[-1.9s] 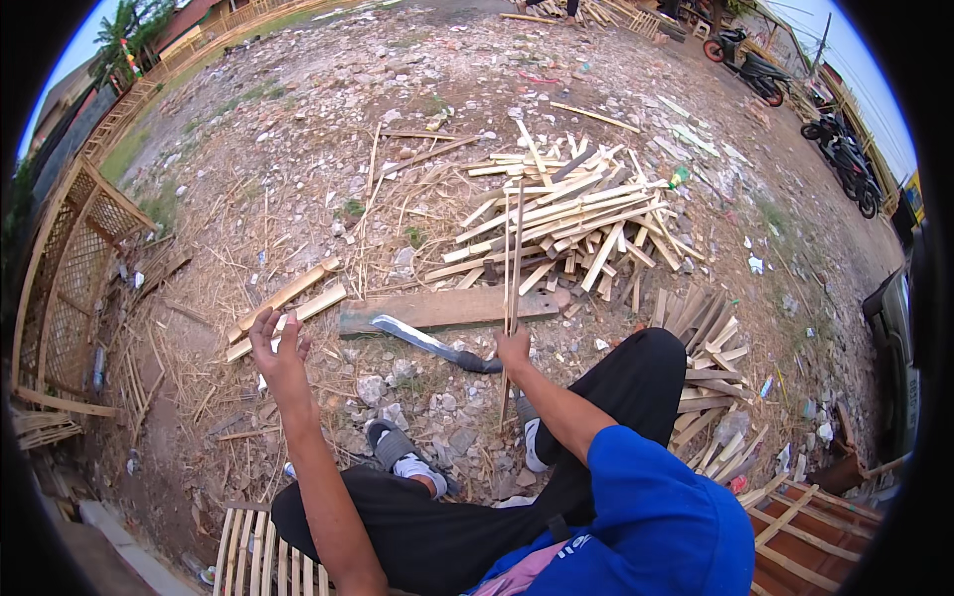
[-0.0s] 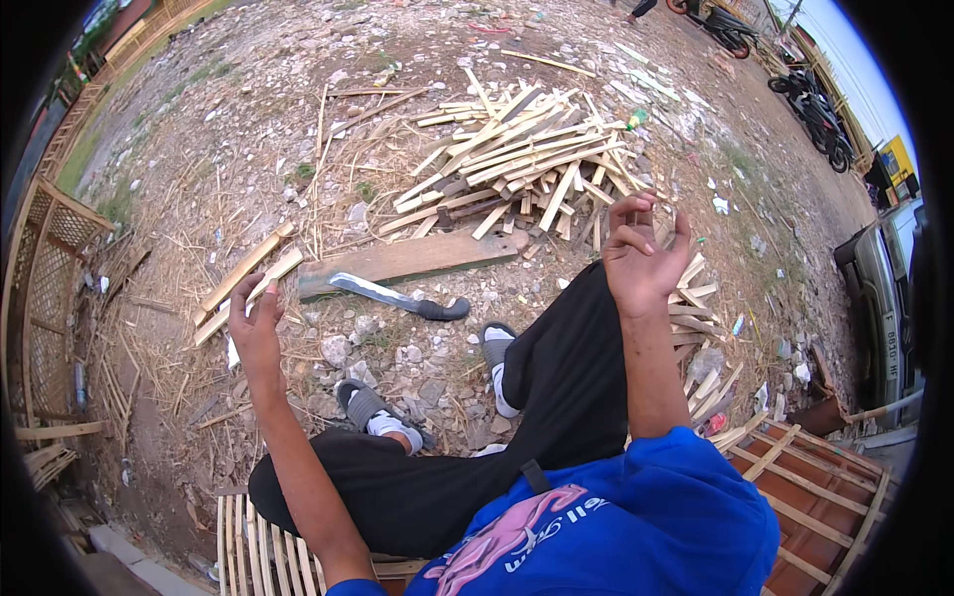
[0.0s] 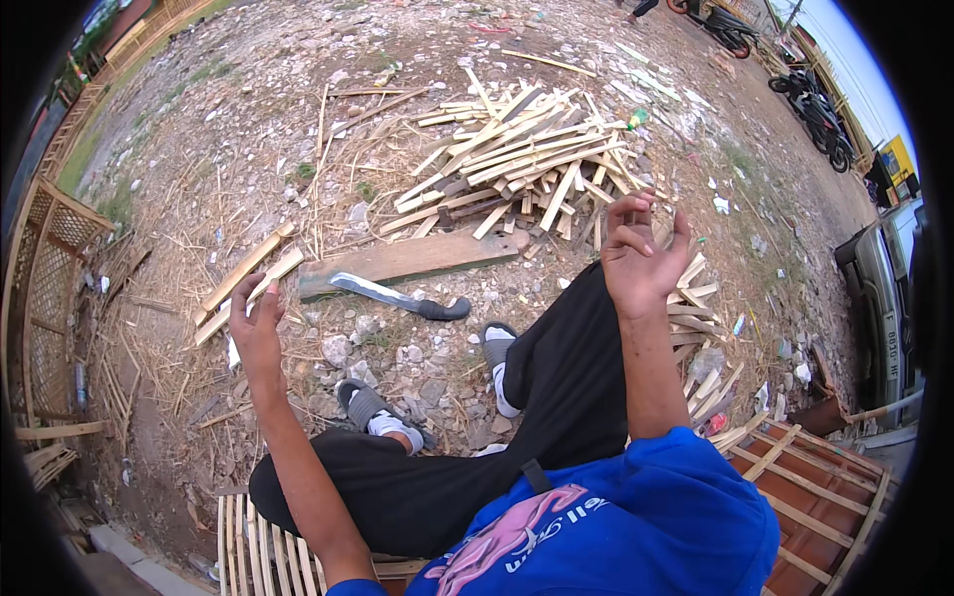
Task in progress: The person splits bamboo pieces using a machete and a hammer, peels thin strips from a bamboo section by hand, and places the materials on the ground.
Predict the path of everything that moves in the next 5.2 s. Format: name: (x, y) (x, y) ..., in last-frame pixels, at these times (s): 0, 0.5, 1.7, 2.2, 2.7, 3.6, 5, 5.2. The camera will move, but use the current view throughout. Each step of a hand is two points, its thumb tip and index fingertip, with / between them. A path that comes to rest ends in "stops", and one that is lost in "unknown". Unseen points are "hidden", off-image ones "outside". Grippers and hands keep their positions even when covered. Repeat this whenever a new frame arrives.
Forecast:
wide bamboo piece: (250, 294) (250, 294) (250, 294) (250, 294) (250, 294) (267, 241) (265, 229) (269, 218)
left hand: (271, 287)/(263, 278) (271, 293)/(261, 284) (308, 301)/(292, 287) (322, 374)/(315, 368) (293, 308)/(285, 293) (284, 285)/(281, 272) (258, 241)/(240, 228) (265, 230)/(248, 216)
right hand: (683, 211)/(657, 193) (600, 239)/(604, 227) (632, 238)/(632, 233) (618, 251)/(619, 241) (581, 251)/(591, 233) (591, 252)/(600, 237) (444, 333)/(442, 302) (448, 332)/(443, 309)

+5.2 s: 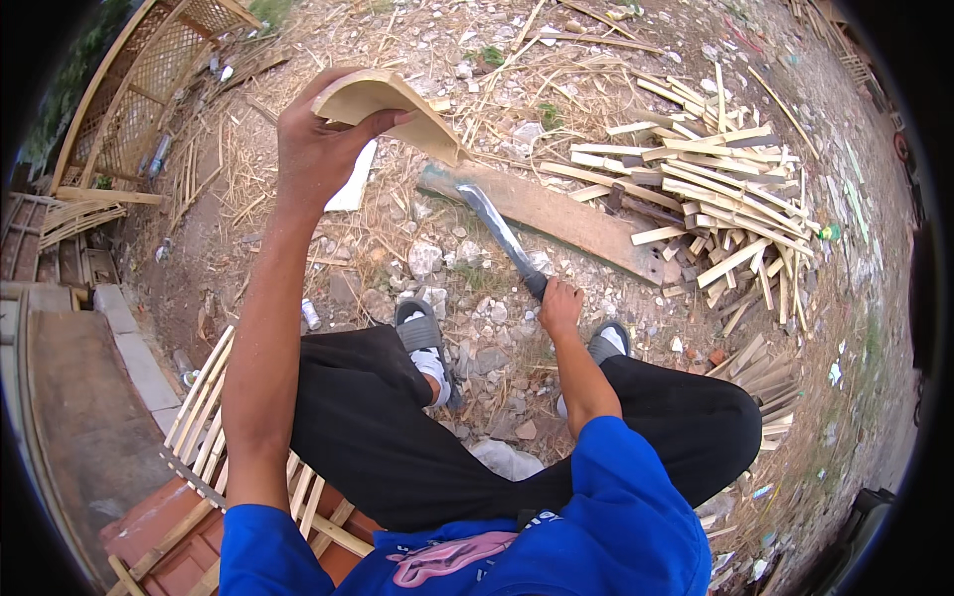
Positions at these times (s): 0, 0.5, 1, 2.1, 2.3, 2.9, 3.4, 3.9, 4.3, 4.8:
machete with black handle: (513, 247) (588, 234) (555, 127) (533, 126) (538, 124) (557, 129) (551, 129) (564, 145) (569, 149) (607, 140)
wide bamboo piece: (402, 113) (403, 126) (472, 136) (512, 163) (520, 161) (532, 149) (538, 149) (543, 156) (543, 158) (538, 143)
left hand: (398, 115)/(383, 85) (418, 100)/(389, 91) (492, 111)/(459, 96) (530, 144)/(507, 120) (537, 146)/(515, 120) (547, 143)/(521, 119) (557, 163)/(535, 145) (559, 167)/(538, 152) (558, 165)/(525, 159) (552, 155)/(521, 149)
right hand: (545, 307)/(556, 281) (592, 275)/(613, 264) (553, 298)/(566, 262) (532, 276)/(547, 252) (531, 272)/(550, 251) (542, 271)/(558, 247) (538, 271)/(556, 249) (543, 291)/(556, 261) (547, 293)/(558, 272) (561, 277)/(580, 246)

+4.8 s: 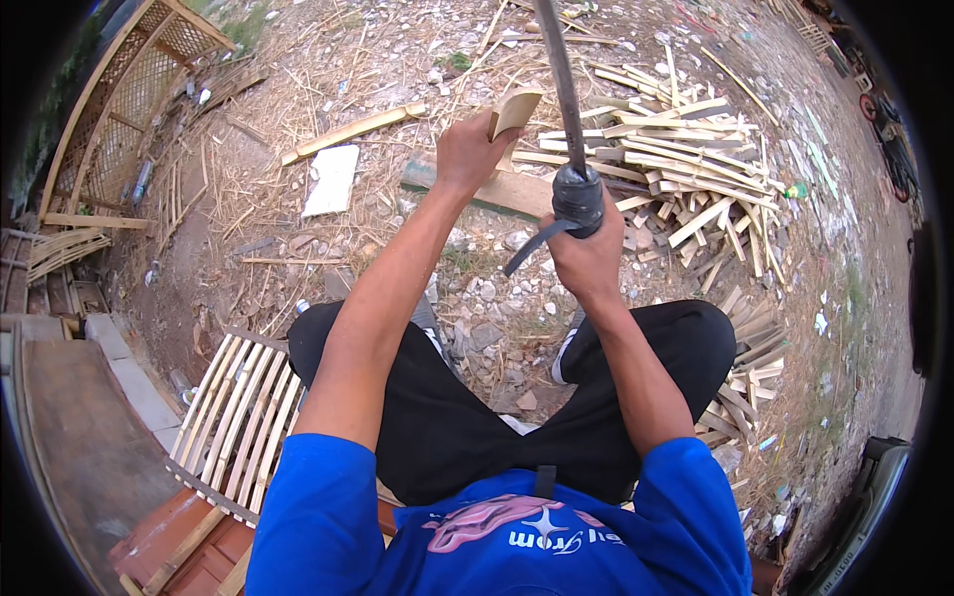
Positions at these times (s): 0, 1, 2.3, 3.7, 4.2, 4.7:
machete with black handle: (569, 112) (524, 119) (588, 116) (541, 133) (544, 175) (463, 67)
wide bamboo piece: (513, 122) (511, 125) (544, 110) (523, 141) (514, 135) (522, 126)
left hand: (525, 132)/(498, 131) (526, 139)/(503, 135) (572, 119)/(551, 107) (534, 167)/(514, 138) (526, 149)/(520, 137) (461, 155)/(453, 143)
right hand: (545, 219)/(557, 193) (526, 218)/(535, 194) (559, 193)/(570, 168) (542, 232)/(551, 217) (531, 237)/(552, 205) (425, 194)/(470, 155)

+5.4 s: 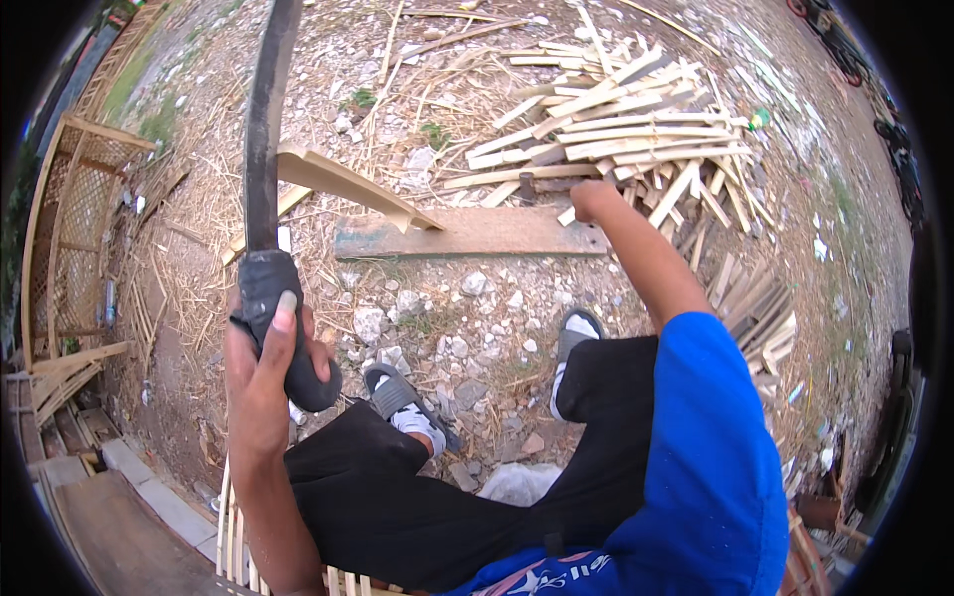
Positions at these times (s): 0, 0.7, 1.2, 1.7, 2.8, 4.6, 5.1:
machete with black handle: (262, 201) (268, 174) (265, 167) (270, 168) (325, 191) (377, 206) (359, 211)
hammer with wooden handle: (555, 186) (541, 187) outside hidden (436, 99) (464, 47) (517, 154)
wide bamboo piece: (355, 186) (314, 193) (318, 235) (313, 235) (336, 193) (379, 158) (351, 161)
left hand: (279, 302)/(284, 293) (281, 300)/(268, 270) (292, 277)/(280, 251) (297, 269)/(289, 250) (356, 270)/(330, 252) (393, 249)/(368, 240) (383, 252)/(360, 243)
right hand: (582, 209)/(580, 196) (565, 200)/(565, 187) (465, 55)/outside unknown

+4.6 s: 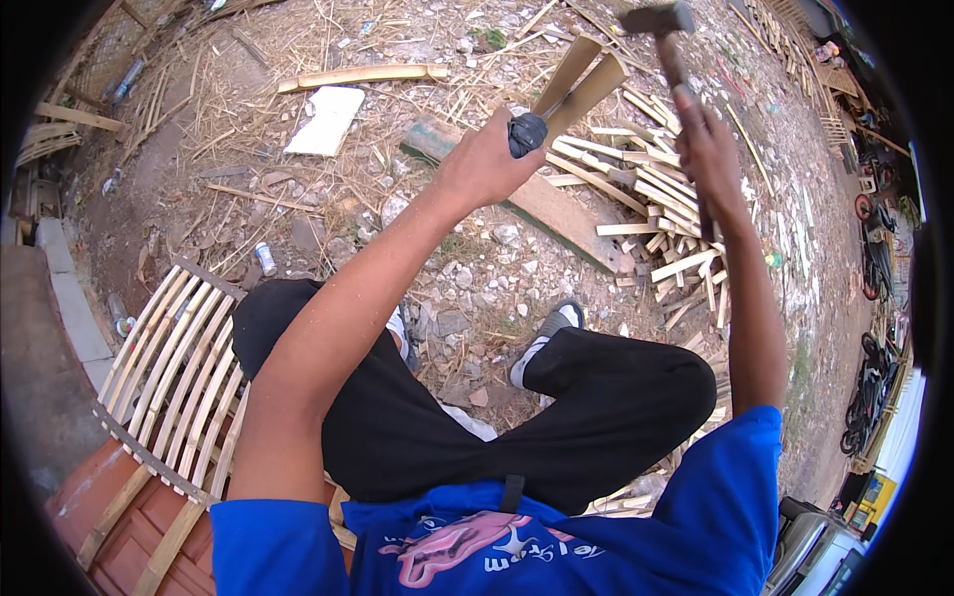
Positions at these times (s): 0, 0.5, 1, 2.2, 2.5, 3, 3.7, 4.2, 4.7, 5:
machete with black handle: (546, 119) (520, 113) (533, 115) (531, 132) (533, 128) (523, 132) (514, 135) (535, 137) stops
hammer with wooden handle: (678, 82) (621, 159) (741, 76) (604, 177) (723, 92) (616, 148) (608, 161) (739, 101) (622, 137) (753, 115)
wide bamboo piece: (575, 92) (545, 78) (568, 84) (573, 87) (576, 91) (563, 89) (553, 93) (583, 99) stops
left hand: (539, 154)/(511, 137) (522, 153)/(492, 135) (532, 151)/(505, 135) (530, 160)/(502, 141) (532, 160)/(505, 144) (524, 163)/(498, 144) (517, 163)/(492, 145) (535, 172)/(511, 151) stops
right hand: (684, 94)/(676, 128) (621, 167)/(627, 186) (741, 57)/(712, 81) (613, 191)/(620, 199) (724, 75)/(703, 93) (623, 159)/(626, 174) (609, 173)/(616, 180) (762, 52)/(738, 63) (626, 148)/(630, 161) (774, 55)/(748, 69)

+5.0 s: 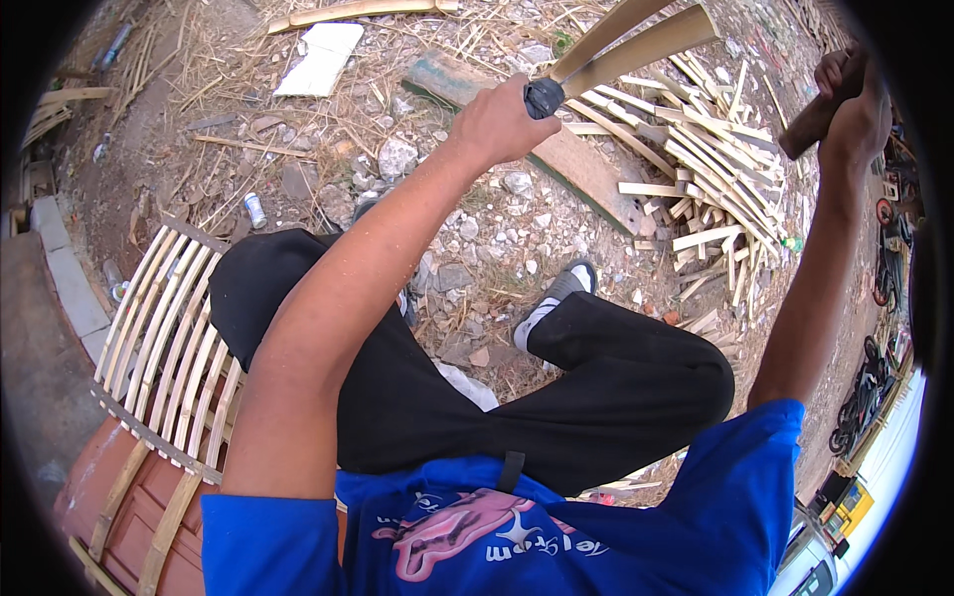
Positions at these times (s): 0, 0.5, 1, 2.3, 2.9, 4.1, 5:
machete with black handle: (558, 88) (544, 86) (552, 88) (548, 98) (523, 80) (499, 128) (446, 62)
hammer with wooden handle: (823, 107) (640, 120) (757, 92) (693, 98) (615, 132) (622, 159) (641, 194)
wide bamboo piece: (623, 48) (606, 44) (619, 50) (624, 58) (554, 42) (415, 171) (415, 171)
left hand: (553, 127)/(526, 99) (543, 124)/(519, 104) (538, 122)/(515, 103) (540, 135)/(516, 114) (530, 121)/(505, 107) (488, 170)/(462, 161) (561, 5)/(516, 7)

